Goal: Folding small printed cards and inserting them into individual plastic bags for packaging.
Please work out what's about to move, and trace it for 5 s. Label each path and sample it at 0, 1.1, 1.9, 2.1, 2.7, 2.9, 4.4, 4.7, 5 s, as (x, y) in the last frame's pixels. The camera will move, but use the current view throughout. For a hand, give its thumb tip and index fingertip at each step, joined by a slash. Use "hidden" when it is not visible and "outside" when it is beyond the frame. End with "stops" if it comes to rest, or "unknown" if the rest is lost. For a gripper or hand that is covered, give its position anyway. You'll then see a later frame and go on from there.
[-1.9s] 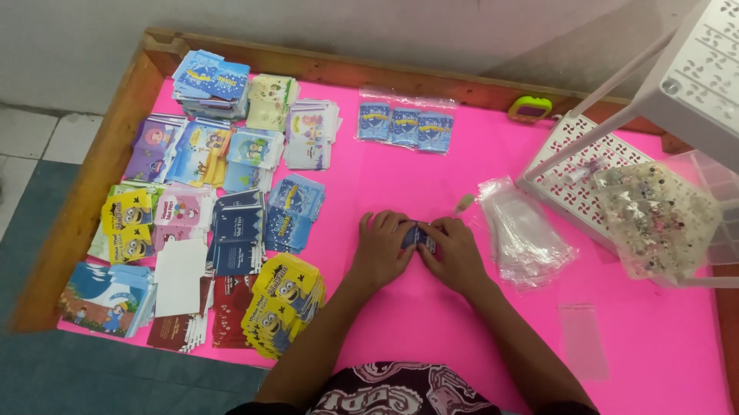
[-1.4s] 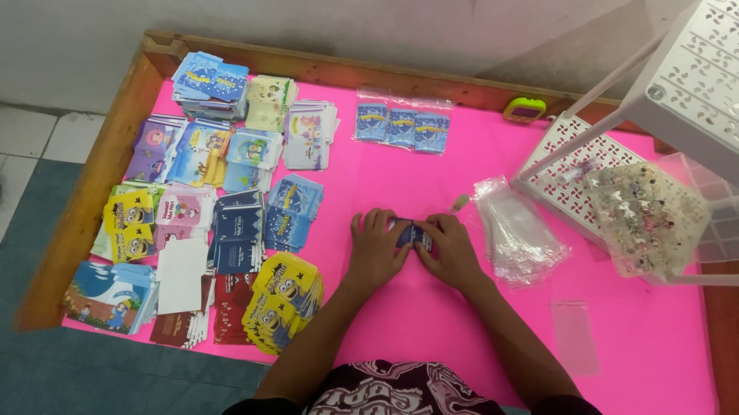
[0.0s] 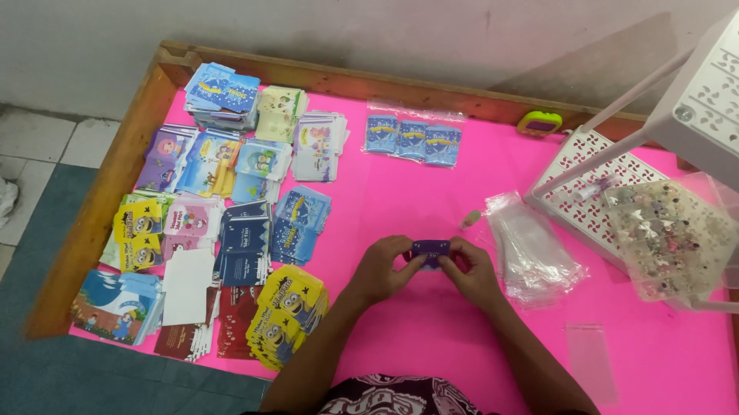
navy printed card envelope: (430, 254) (414, 241) (420, 269) (428, 260) (434, 255) (430, 256) (456, 245) (463, 242) (462, 243)
clear plastic bag: hidden (538, 220) (447, 249) (437, 250) (434, 245) (428, 237) (451, 257) (454, 262) (454, 263)
left hand: (422, 259)/(417, 260) (409, 245)/(402, 251) (415, 272)/(422, 256) (424, 260)/(426, 253) (425, 256)/(426, 254) (406, 234)/(415, 240) (429, 264)/(432, 261) stops
right hand: (434, 258)/(435, 258) (566, 223)/(561, 210) (442, 258)/(459, 248) (436, 263)/(455, 252) (444, 258)/(443, 259) (442, 258)/(440, 258) (467, 249)/(466, 257) (472, 247)/(472, 254) (473, 247)/(473, 253)

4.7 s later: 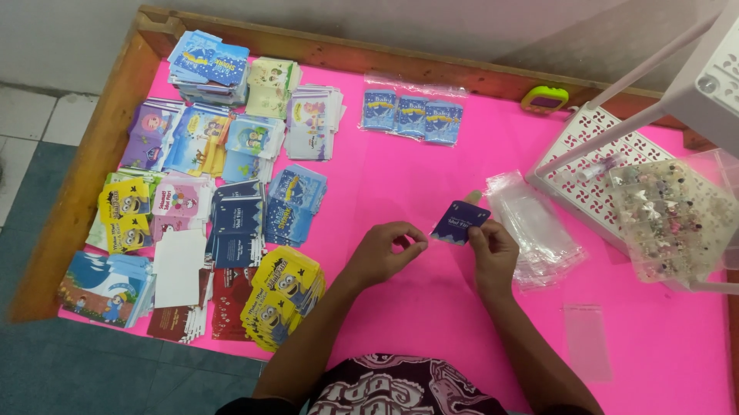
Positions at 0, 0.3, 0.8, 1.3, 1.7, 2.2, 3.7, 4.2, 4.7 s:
navy printed card envelope: (461, 222) (460, 223) (460, 224) (464, 225) (450, 232) (444, 230) (391, 201) (381, 109) (379, 111)
clear plastic bag: (451, 243) (452, 244) (454, 246) (454, 249) (446, 252) (437, 252) (393, 188) (383, 104) (381, 104)
left hand: (424, 247)/(427, 242) (425, 247)/(430, 244) (429, 251)/(433, 247) (429, 252)/(432, 248) (428, 252)/(432, 247) (429, 246)/(429, 244) (372, 187)/(367, 178) (373, 98)/(368, 91) (388, 115)/(384, 109)
right hand: (470, 228)/(470, 235) (471, 227)/(471, 234) (469, 228)/(470, 235) (475, 227)/(475, 235) (460, 232)/(462, 236) (450, 236)/(452, 237) (438, 249)/(442, 218) (434, 250)/(432, 229) (433, 247)/(430, 229)

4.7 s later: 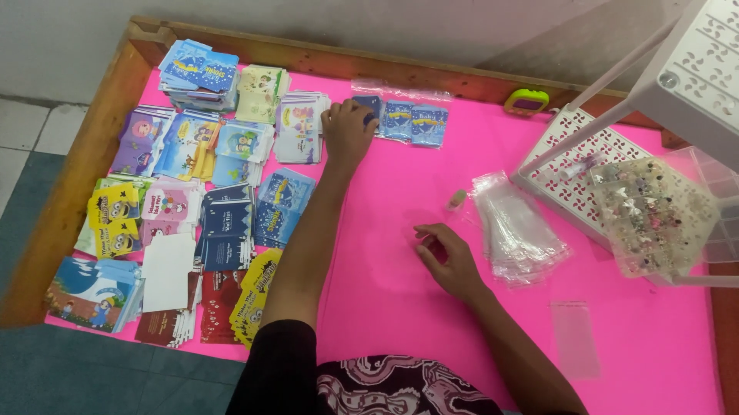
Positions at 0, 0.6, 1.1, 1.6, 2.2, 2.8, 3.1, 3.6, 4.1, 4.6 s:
navy printed card envelope: (224, 234) (224, 234) (232, 219) (230, 224) (326, 218) (398, 231) (402, 213) stops
left hand: (374, 119)/(370, 114) (328, 170)/(322, 163) (245, 212)/(224, 207) (252, 221)/(230, 216) (318, 218)/(316, 214) (398, 230)/(395, 217) (406, 250)/(405, 242) (402, 247)/(403, 239) (391, 248)/(398, 241) (402, 255)/(416, 248)
right hand: (418, 246)/(415, 229) (415, 246)/(411, 231) (415, 246)/(411, 233) (417, 243)/(411, 234) (424, 246)/(424, 221) (433, 237)/(422, 221) (426, 240)/(423, 235) (414, 244)/(418, 237) (429, 244)/(426, 226) (423, 243)/(426, 232)

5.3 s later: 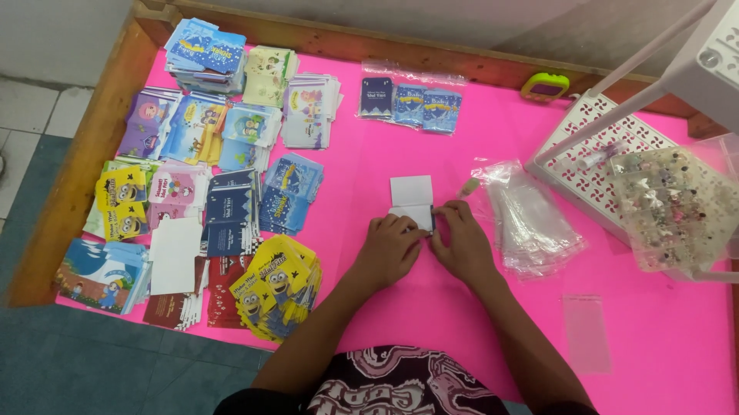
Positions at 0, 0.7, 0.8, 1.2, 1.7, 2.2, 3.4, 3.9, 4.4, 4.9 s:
navy printed card envelope: (412, 205) (412, 208) (412, 208) (410, 222) (410, 228) (410, 232) (414, 235) (407, 235) (410, 234) (411, 242)
left hand: (419, 244)/(424, 237) (403, 242)/(398, 236) (403, 232)/(400, 207) (407, 231)/(401, 203) (410, 233)/(405, 224) (405, 238)/(411, 223) (409, 248)/(410, 230) (398, 251)/(396, 220) (401, 243)/(400, 224) (399, 234)/(402, 224)
right hand: (437, 234)/(435, 214) (438, 234)/(432, 214) (436, 235)/(431, 214) (431, 239)/(425, 218) (437, 237)/(430, 224) (421, 241)/(419, 217) (431, 250)/(416, 229) (431, 247)/(421, 229) (423, 245)/(422, 227) (436, 230)/(435, 220)

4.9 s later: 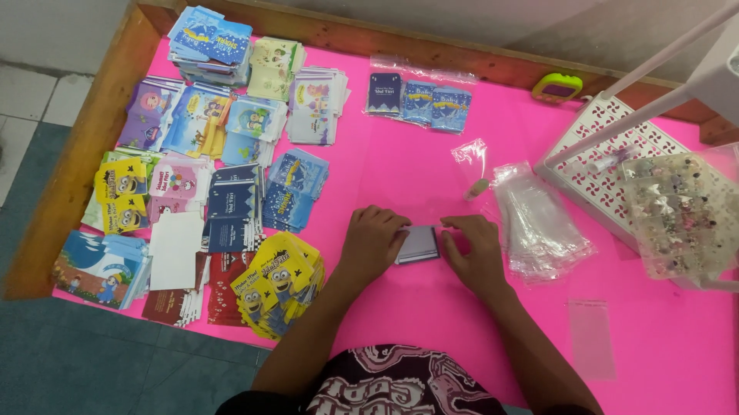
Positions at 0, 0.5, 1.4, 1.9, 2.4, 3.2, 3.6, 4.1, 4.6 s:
navy printed card envelope: (417, 243) (417, 243) (413, 225) stops
glue stick: (477, 189) (477, 189) (449, 220) (415, 255) (443, 224) (423, 244) (447, 219) (419, 253) (442, 223)
left hand: (405, 235)/(408, 225) (402, 235)/(405, 222) (394, 224)/(394, 216) stops
right hand: (443, 231)/(442, 222) (445, 220)/(463, 189) (443, 223)/(449, 210) (417, 257)/(408, 246) (433, 226)/(446, 218) (420, 252)/(425, 239) (438, 225)/(449, 213) (414, 259)/(412, 247) (435, 229)/(446, 218)

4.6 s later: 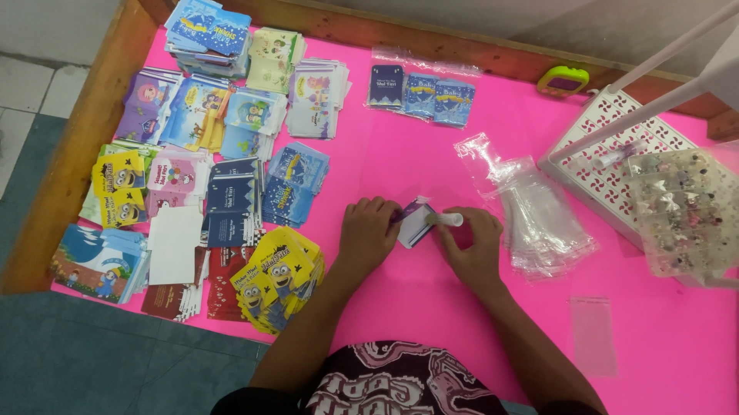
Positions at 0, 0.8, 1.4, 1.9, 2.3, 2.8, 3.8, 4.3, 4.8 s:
navy printed card envelope: (415, 222) (414, 222) (414, 221) (410, 231) (411, 229) (410, 229) (417, 241) (416, 240) (419, 231)
glue stick: (445, 219) (440, 221) (423, 244) (449, 218) (442, 218) (441, 227) (498, 201) (509, 170) (520, 139)
left hand: (396, 221)/(397, 213) (396, 222)/(398, 213) (397, 221)/(398, 212) (396, 219)/(399, 215) (398, 220)/(398, 213) (397, 221)/(397, 213) (421, 247)/(417, 234) (419, 251)/(417, 234) (417, 243)/(419, 227)
right hand: (438, 225)/(448, 215) (435, 228)/(446, 215) (419, 252)/(421, 238) (445, 224)/(449, 215) (435, 227)/(445, 212) (433, 232)/(442, 220) (489, 209)/(507, 205) (512, 148)/(535, 118) (491, 169)/(503, 141)

